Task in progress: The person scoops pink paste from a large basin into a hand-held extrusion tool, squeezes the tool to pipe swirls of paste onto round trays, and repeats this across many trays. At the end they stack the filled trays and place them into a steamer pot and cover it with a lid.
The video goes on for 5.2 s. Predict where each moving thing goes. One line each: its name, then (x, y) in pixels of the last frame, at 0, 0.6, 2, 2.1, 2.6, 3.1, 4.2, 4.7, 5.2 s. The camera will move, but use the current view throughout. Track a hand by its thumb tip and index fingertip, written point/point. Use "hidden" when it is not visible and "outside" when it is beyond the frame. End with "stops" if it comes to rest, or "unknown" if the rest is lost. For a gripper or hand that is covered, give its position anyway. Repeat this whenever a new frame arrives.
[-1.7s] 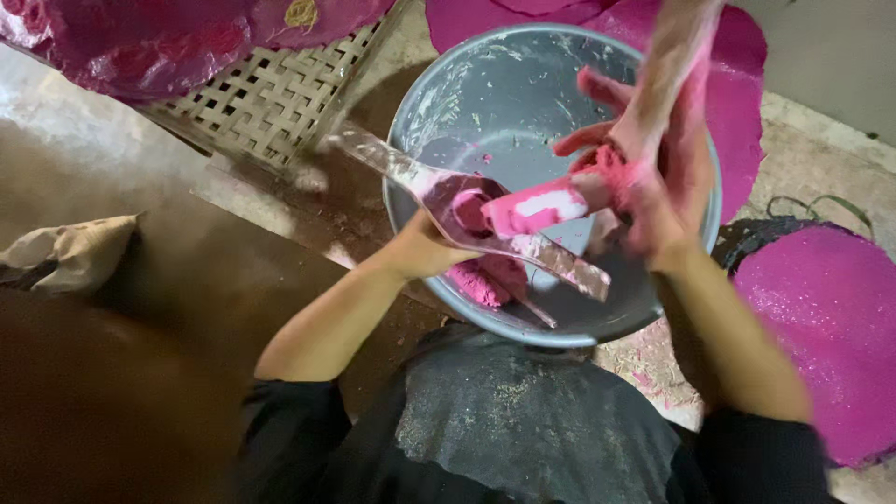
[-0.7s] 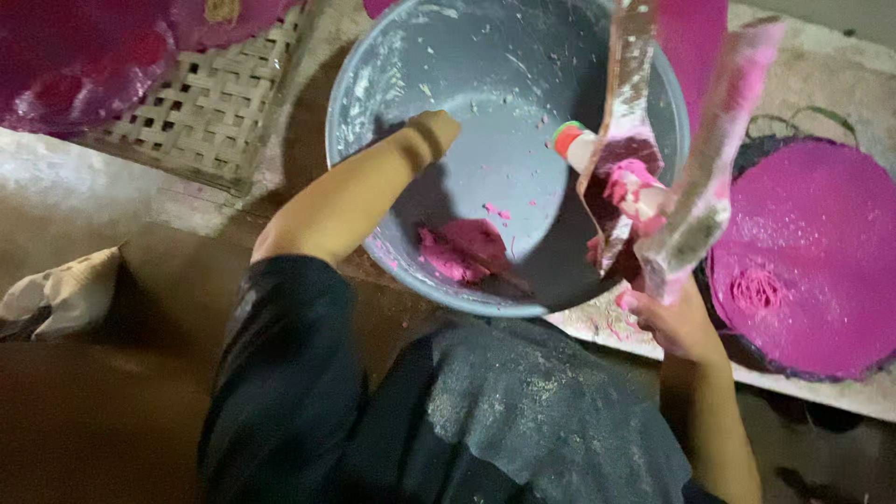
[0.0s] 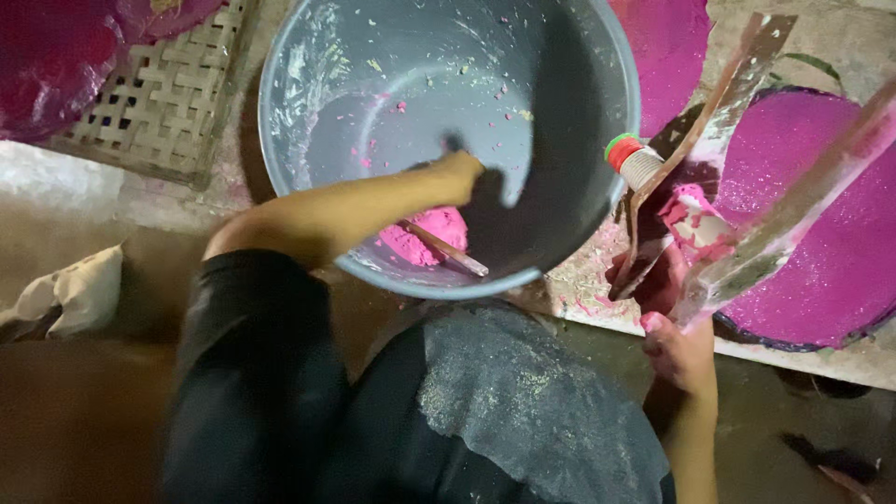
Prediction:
metal hand-held extrusion press: (700, 224) outside (802, 257) (785, 243) (782, 231) (788, 214) (790, 161) (779, 146) (786, 137)
left hand: (475, 189)/(471, 182) (596, 177)/(629, 151) (717, 145)/(750, 113) (697, 117)/(728, 107) (674, 97)/(714, 107) (689, 81)/(738, 91) (677, 32)/(720, 51) (664, 24)/(703, 44) (678, 28)/(725, 43)
right hand: (649, 321)/(658, 234) (839, 379)/(806, 262) (884, 311)/(804, 330) (855, 302)/(793, 320) (845, 280)/(802, 318) (848, 272)/(805, 303) (868, 199)/(809, 250) (849, 178)/(816, 233) (865, 163)/(834, 210)

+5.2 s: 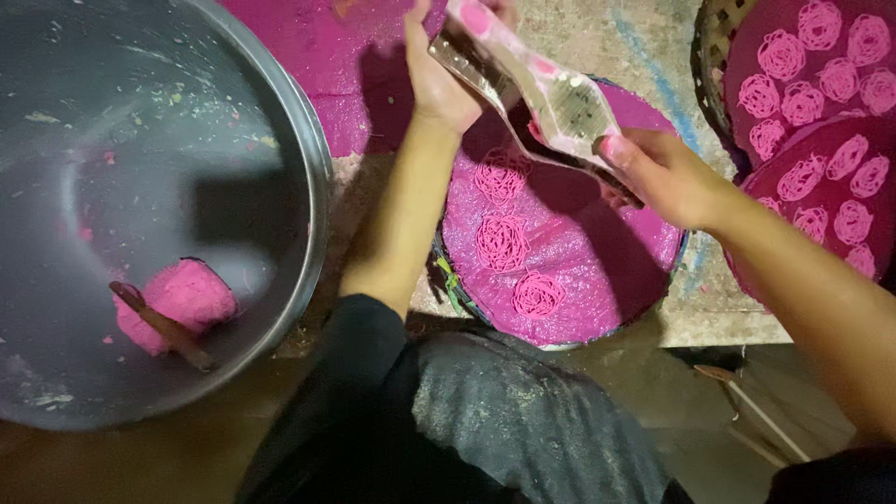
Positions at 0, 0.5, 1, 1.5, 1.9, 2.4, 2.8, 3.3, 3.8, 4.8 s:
metal hand-held extrusion press: (553, 115) (583, 105) (583, 81) (577, 67) (603, 50) (622, 34) (629, 105) (634, 95) (642, 81) outside
left hand: (432, 4)/(484, 17) (465, 104)/(474, 73) outside outside outside (516, 31)/(507, 34) outside outside/(557, 11) outside (561, 86)/(554, 29)
right hand: (612, 139)/(607, 179) (640, 137)/(611, 176) (637, 109)/(621, 151) (630, 93)/(620, 132) (655, 78)/(650, 108) (663, 75)/(646, 107) (690, 124)/(659, 174) (684, 115)/(675, 149) (690, 106)/(685, 128) (687, 92)/(678, 83)

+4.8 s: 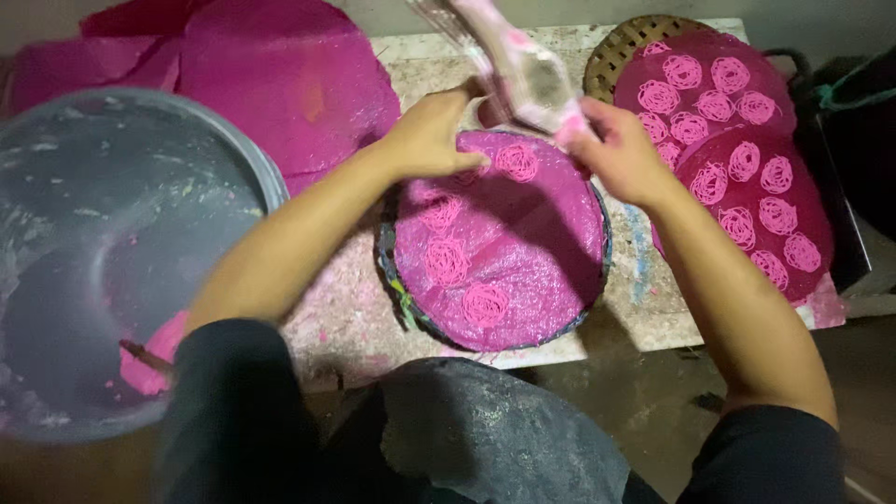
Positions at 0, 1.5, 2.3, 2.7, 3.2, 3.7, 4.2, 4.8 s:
metal hand-held extrusion press: (521, 81) (71, 297) (69, 302) (64, 276) (133, 260) (56, 251) (109, 261) (19, 251)
narrow flat spatula: (148, 358) (255, 303) (257, 317) (126, 293) outside outside outside (30, 234)
left hand: (481, 157)/(467, 118) (102, 295)/(63, 279) (102, 289)/(47, 262) (116, 302)/(15, 235) (136, 275)/(122, 234) (101, 259)/(44, 210) (111, 261)/(95, 212) (56, 260)/outside
right hand: (557, 139)/(558, 136) (318, 304)/(305, 293) (299, 318)/(302, 313) (201, 283)/(200, 280) (123, 269)/(112, 256) (70, 243)/(64, 233) (21, 283)/(10, 272) (151, 239)/(137, 219)

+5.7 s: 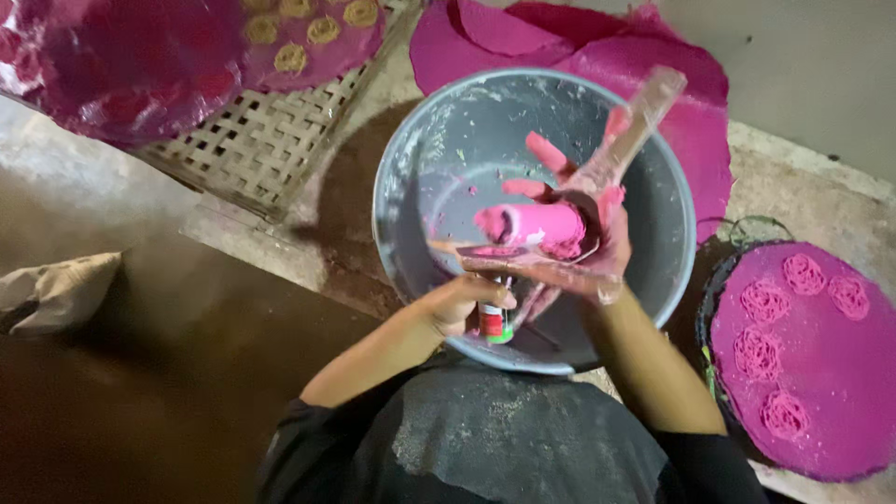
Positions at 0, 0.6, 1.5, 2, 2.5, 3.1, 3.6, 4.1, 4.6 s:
metal hand-held extrusion press: (539, 249) (459, 284) outside outside outside (832, 455) (840, 454) (831, 435) (859, 441)
left hand: (503, 298)/(518, 275) (452, 313)/(468, 268) (607, 355)/(598, 311) (627, 268)/(635, 253) (870, 366)/outside (760, 309)/(789, 330) (771, 307)/(796, 327) (738, 322)/(756, 353) (735, 394)/(759, 356)
right hand: (582, 220)/(589, 147) (483, 311)/(479, 246) outside outside/(882, 498) outside outside outside outside/(834, 488) outside/(840, 492)

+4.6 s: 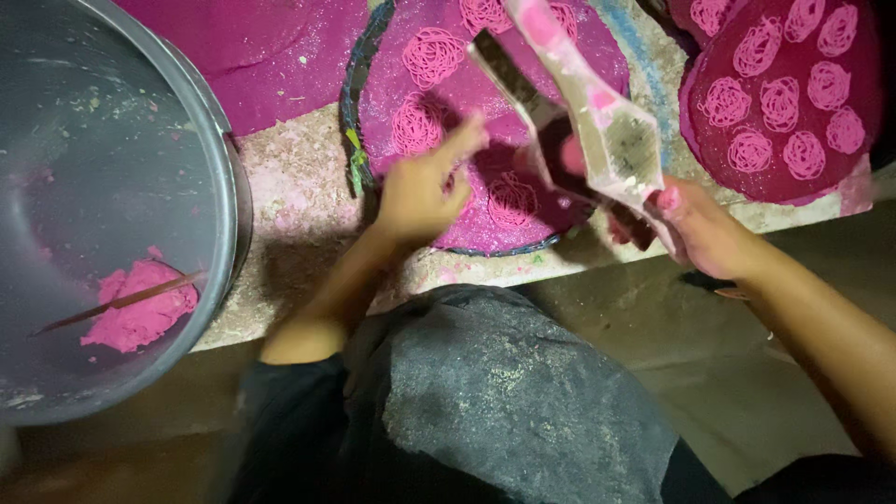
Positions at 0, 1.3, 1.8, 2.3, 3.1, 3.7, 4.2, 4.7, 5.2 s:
metal hand-held extrusion press: (595, 151) (531, 70) (534, 63) (558, 67) (538, 32) (560, 12) (584, 137) (572, 139) (585, 125)
left hand: (471, 178)/(485, 117) outside (447, 68)/(469, 78) outside outside outside/(515, 27) (474, 2)/(522, 13) (464, 16)/(493, 58) (466, 11)/(493, 51)
right hand: (666, 196)/(605, 208) (597, 98)/(602, 144) (589, 96)/(579, 133) (625, 81)/(601, 140) (597, 45)/(596, 103) (616, 32)/(604, 68) (656, 143)/(627, 198) (629, 167)/(625, 187) (635, 154)/(629, 171)

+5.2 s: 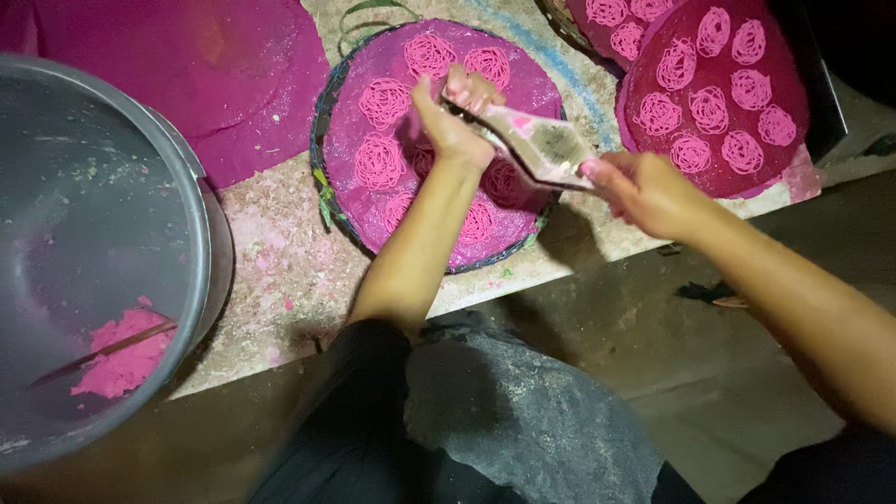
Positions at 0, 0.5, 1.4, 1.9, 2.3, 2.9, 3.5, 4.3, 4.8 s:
metal hand-held extrusion press: (539, 147) (533, 120) (270, 375) outside (52, 261) outside outside (41, 278) outside
narrow flat spatula: (106, 351) (106, 351) (106, 351) (106, 351) (106, 351) (186, 275) (203, 333) outside outside
left hand: (422, 64)/(449, 94) (470, 93)/(501, 127) (294, 368)/(297, 332) outside/(12, 345) (93, 292)/(118, 288) (3, 303)/outside (15, 297)/outside (74, 285)/(8, 243) outside
right hand: (586, 166)/(587, 183) (584, 144)/(590, 166) (359, 374)/(347, 301) (176, 277)/(144, 255) (201, 220)/(178, 199) (285, 252)/(277, 251) (290, 321)/(282, 312) (67, 283)/(51, 268) outside

